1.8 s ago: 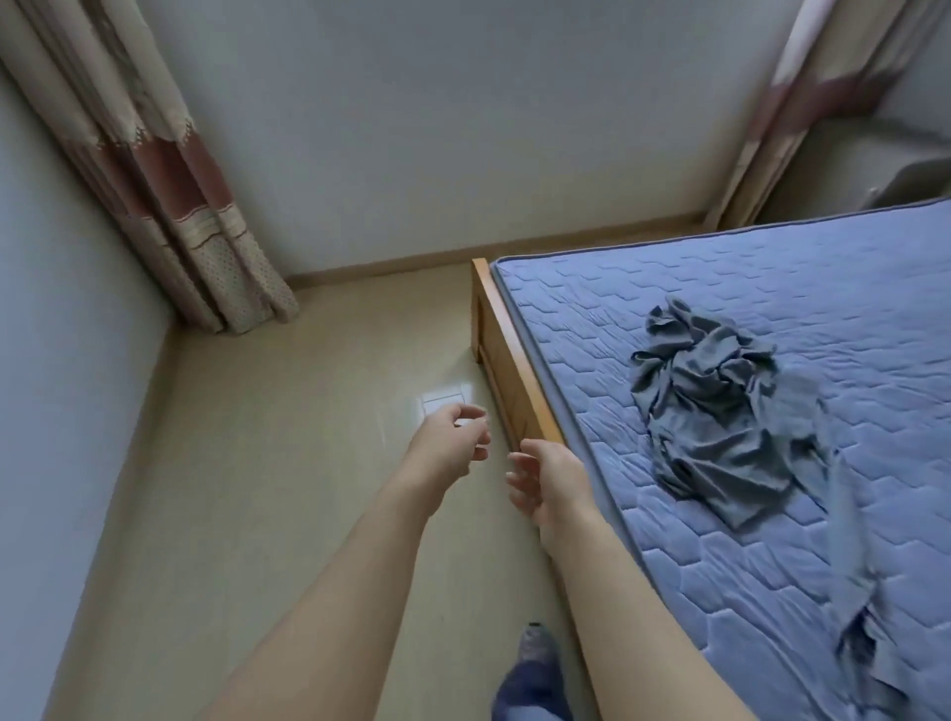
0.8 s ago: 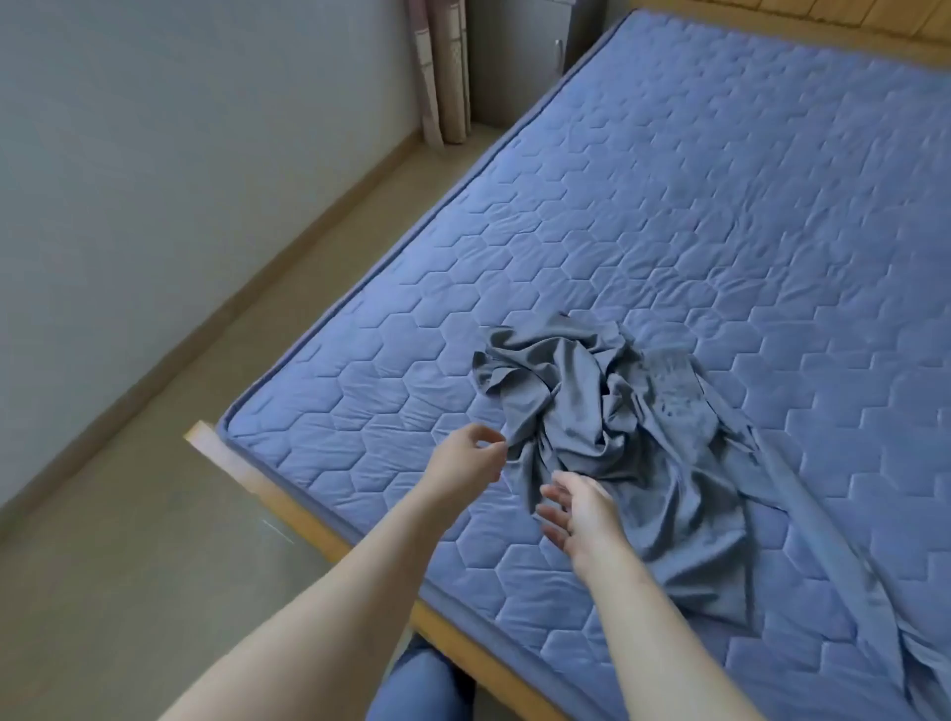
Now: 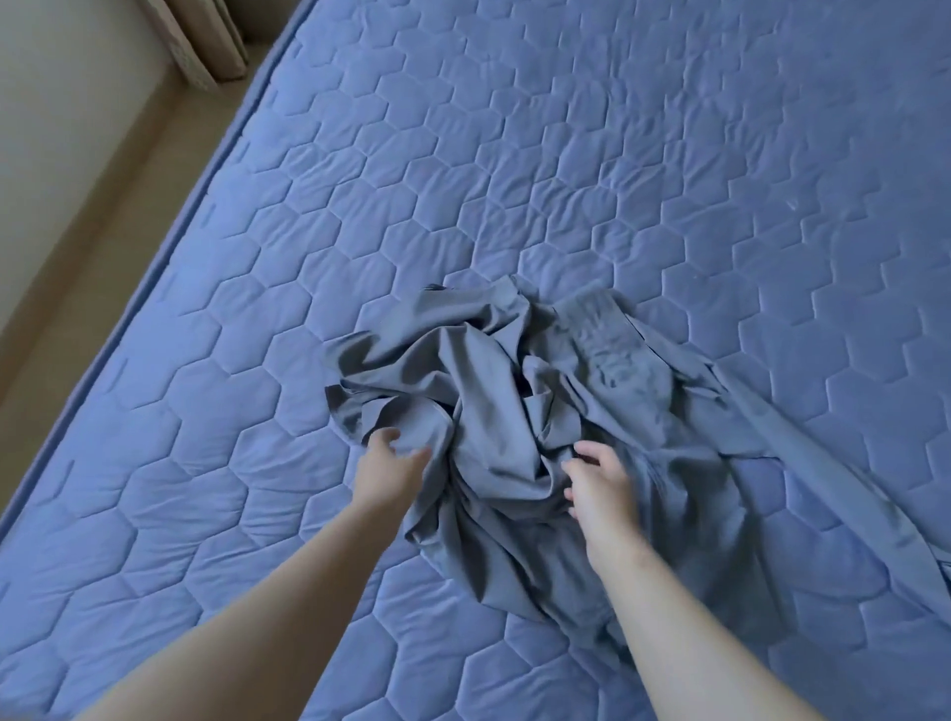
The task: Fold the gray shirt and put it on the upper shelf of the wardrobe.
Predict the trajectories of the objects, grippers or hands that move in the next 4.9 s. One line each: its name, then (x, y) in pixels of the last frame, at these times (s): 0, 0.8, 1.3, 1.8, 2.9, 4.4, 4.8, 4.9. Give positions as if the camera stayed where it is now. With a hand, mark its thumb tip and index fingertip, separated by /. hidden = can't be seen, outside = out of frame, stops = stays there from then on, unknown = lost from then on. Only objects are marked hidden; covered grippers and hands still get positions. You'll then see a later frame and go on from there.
gray button-up shirt: (542, 446) (516, 450) (530, 468) (536, 473) hidden hidden hidden hidden
left hand: (427, 442)/(396, 424) (400, 387)/(380, 361) (439, 480)/(443, 492) (463, 469)/(461, 462) unknown
right hand: (565, 459)/(565, 439) (563, 439)/(586, 397) (616, 442)/(625, 409) (628, 416)/(644, 432) unknown

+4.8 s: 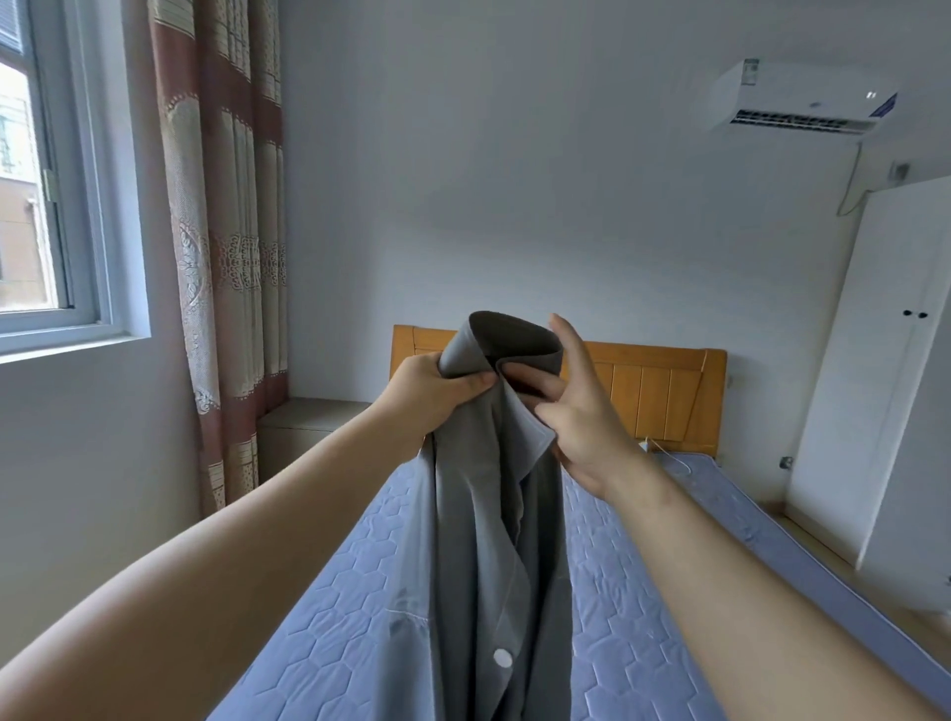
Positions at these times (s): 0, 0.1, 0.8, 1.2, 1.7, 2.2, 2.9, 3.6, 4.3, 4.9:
gray button-up shirt: (483, 580) (479, 579) (467, 593) (484, 604) (464, 598) (490, 603) (517, 630) (543, 573) (504, 673) outside
left hand: (495, 374)/(480, 372) (498, 374)/(483, 371) (465, 384)/(465, 381) (486, 425)/(477, 398) (462, 406)/(453, 375) (447, 382)/(434, 373) (448, 367)/(455, 356) (478, 240)/(496, 231) (484, 532)/(477, 504) outside
right hand: (515, 393)/(541, 315) (505, 399)/(522, 324) (502, 395)/(521, 399) (507, 388)/(525, 394) (508, 465)/(511, 441) (581, 413)/(573, 417) (616, 414)/(606, 402) (726, 297)/(715, 272) (553, 545)/(558, 539) outside

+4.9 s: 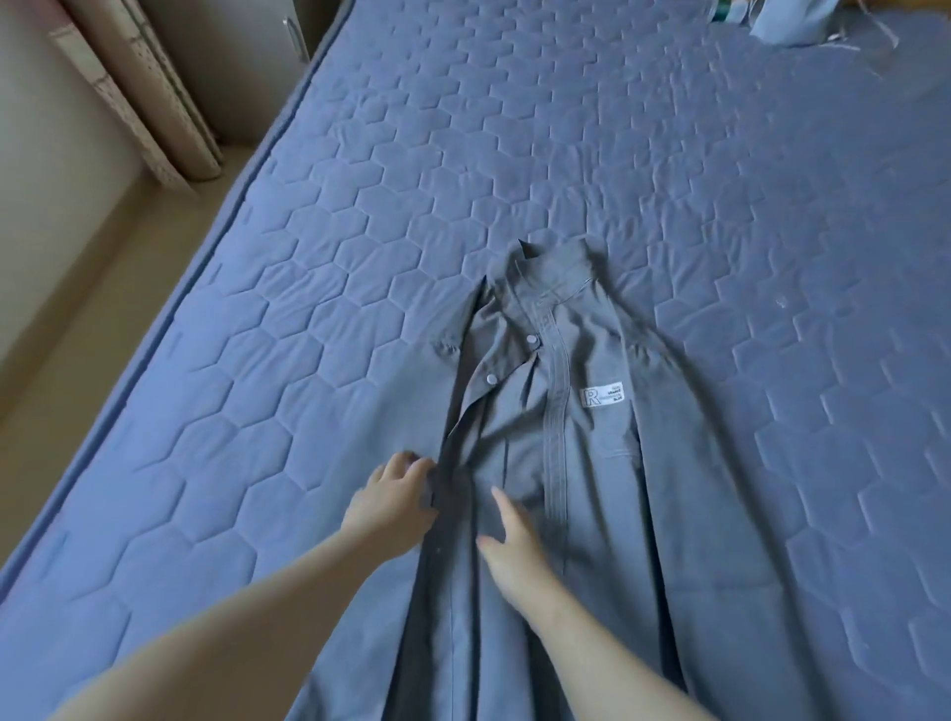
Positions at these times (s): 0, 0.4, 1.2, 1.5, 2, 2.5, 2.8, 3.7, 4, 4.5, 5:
gray button-up shirt: (542, 513) (520, 522) (497, 494) (503, 489) (506, 493) (514, 512) (495, 543) (489, 563) (496, 584) (490, 579) (500, 572)
left hand: (434, 502)/(436, 456) (394, 606)/(398, 509) (186, 395)/(213, 399) (265, 397)/(233, 335) (226, 484)/(204, 499) (282, 571)/(291, 564) outside outside outside outside outside
right hand: (479, 533)/(487, 481) (455, 576)/(459, 530) (444, 592)/(460, 529) (434, 596)/(462, 530) (431, 596)/(462, 528) (437, 599)/(456, 543) outside outside outside outside outside

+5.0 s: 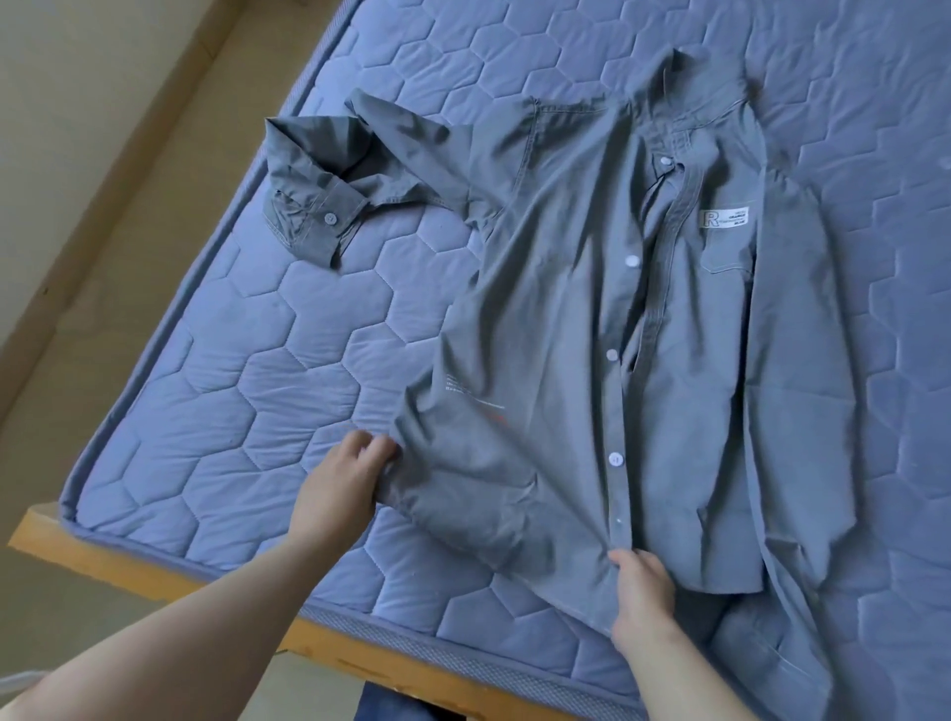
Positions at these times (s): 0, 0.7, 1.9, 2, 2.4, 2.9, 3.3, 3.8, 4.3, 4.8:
gray button-up shirt: (609, 334) (598, 327) (599, 341) (599, 341) (599, 341) (615, 335) (666, 324) (624, 333) (621, 339) (634, 343)
left hand: (358, 496)/(386, 460) (376, 501)/(362, 496) (497, 435)/(501, 416) (544, 414)/(552, 397) (614, 368)/(620, 365) (647, 353)/(634, 351) (698, 321)/(676, 296) (661, 358)/(639, 329) (626, 488)/(611, 469) (602, 490)/(609, 473)
right hand: (606, 556)/(603, 546) (601, 542)/(599, 554) (678, 541)/(673, 542) (668, 515)/(664, 504) (721, 514)/(733, 493) (796, 457)/(794, 473) outside (816, 416)/(814, 400) (734, 575)/(737, 524) (728, 580)/(745, 532)

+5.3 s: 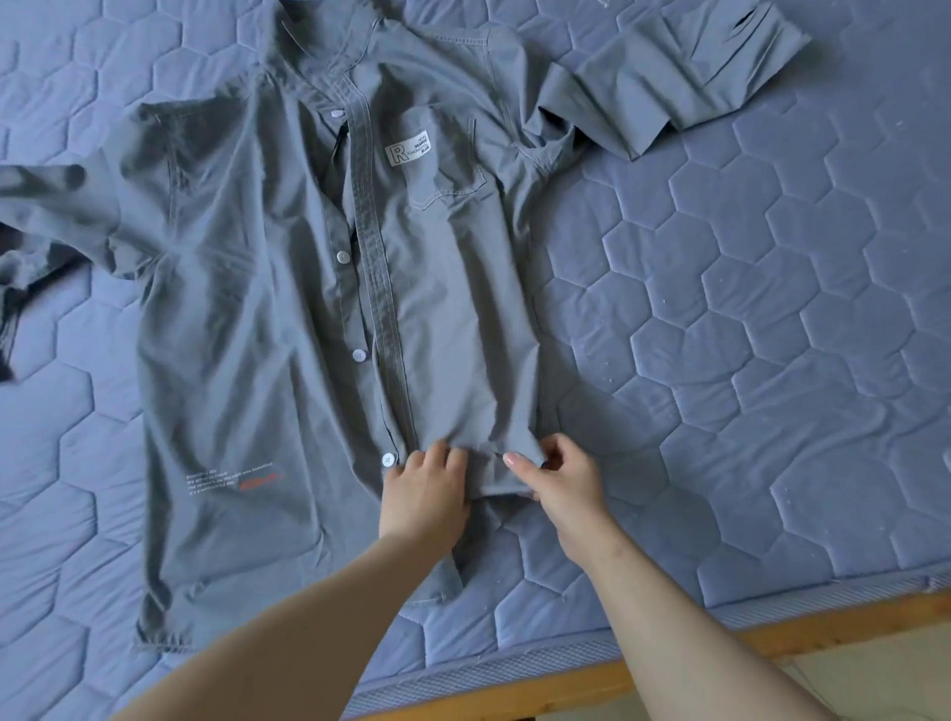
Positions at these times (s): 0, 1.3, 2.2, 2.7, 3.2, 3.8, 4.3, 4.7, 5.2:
gray button-up shirt: (349, 312) (367, 313) (380, 318) (386, 320) (376, 320) (380, 305) (386, 307) (390, 290) (388, 283)
left hand: (460, 483)/(454, 450) (450, 493)/(460, 466) (488, 546)/(497, 526) (395, 462)/(405, 441) (372, 417)/(367, 426) (398, 411)/(398, 397) (321, 281)/(324, 252) (309, 197)/(301, 175) (284, 178)/(275, 169)
right hand: (502, 455)/(521, 459) (605, 458)/(620, 442) (668, 496)/(656, 482) (503, 466)/(484, 459) (419, 439)/(440, 405) (429, 421)/(424, 424) (378, 274)/(375, 284) (337, 160)/(330, 175) (317, 110)/(318, 108)

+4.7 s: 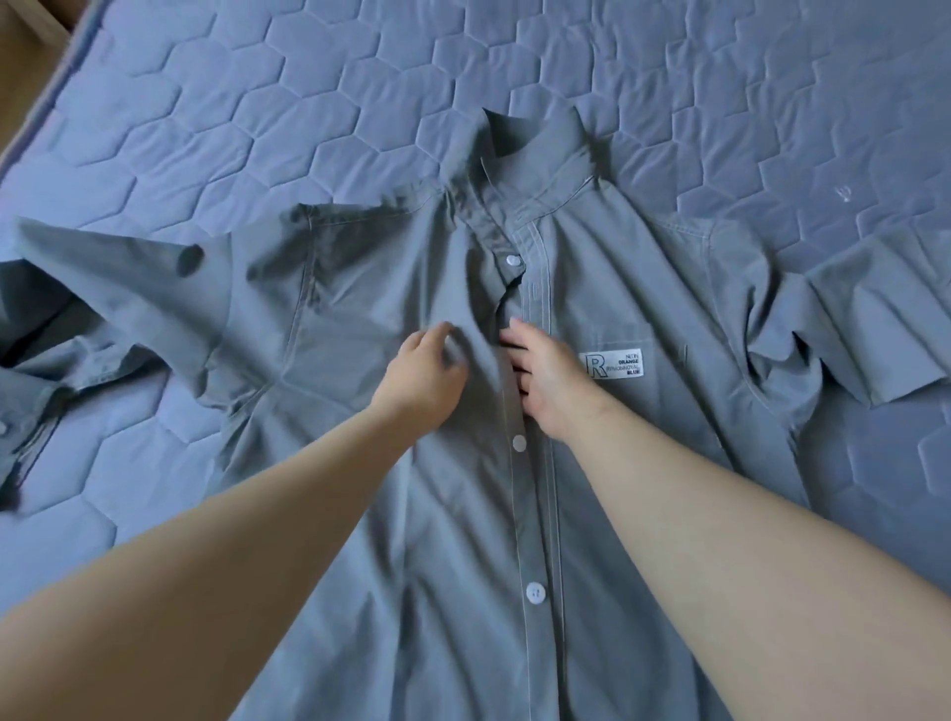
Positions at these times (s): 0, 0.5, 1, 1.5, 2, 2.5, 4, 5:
gray button-up shirt: (528, 498) (518, 473) (522, 467) (525, 464) (527, 465) (504, 462) (523, 543) (525, 610)
left hand: (457, 353)/(450, 317) (432, 320)/(421, 302) (447, 351)/(439, 320) (519, 352)/(499, 298) (534, 244)/(513, 198) (402, 133)/(410, 146) (457, 701)/(468, 621) outside
right hand: (506, 320)/(488, 330) (492, 248)/(498, 250) (510, 250)/(514, 247) (516, 267)/(517, 225) (552, 242)/(562, 191) (491, 228)/(521, 191) (514, 685)/(547, 711) outside

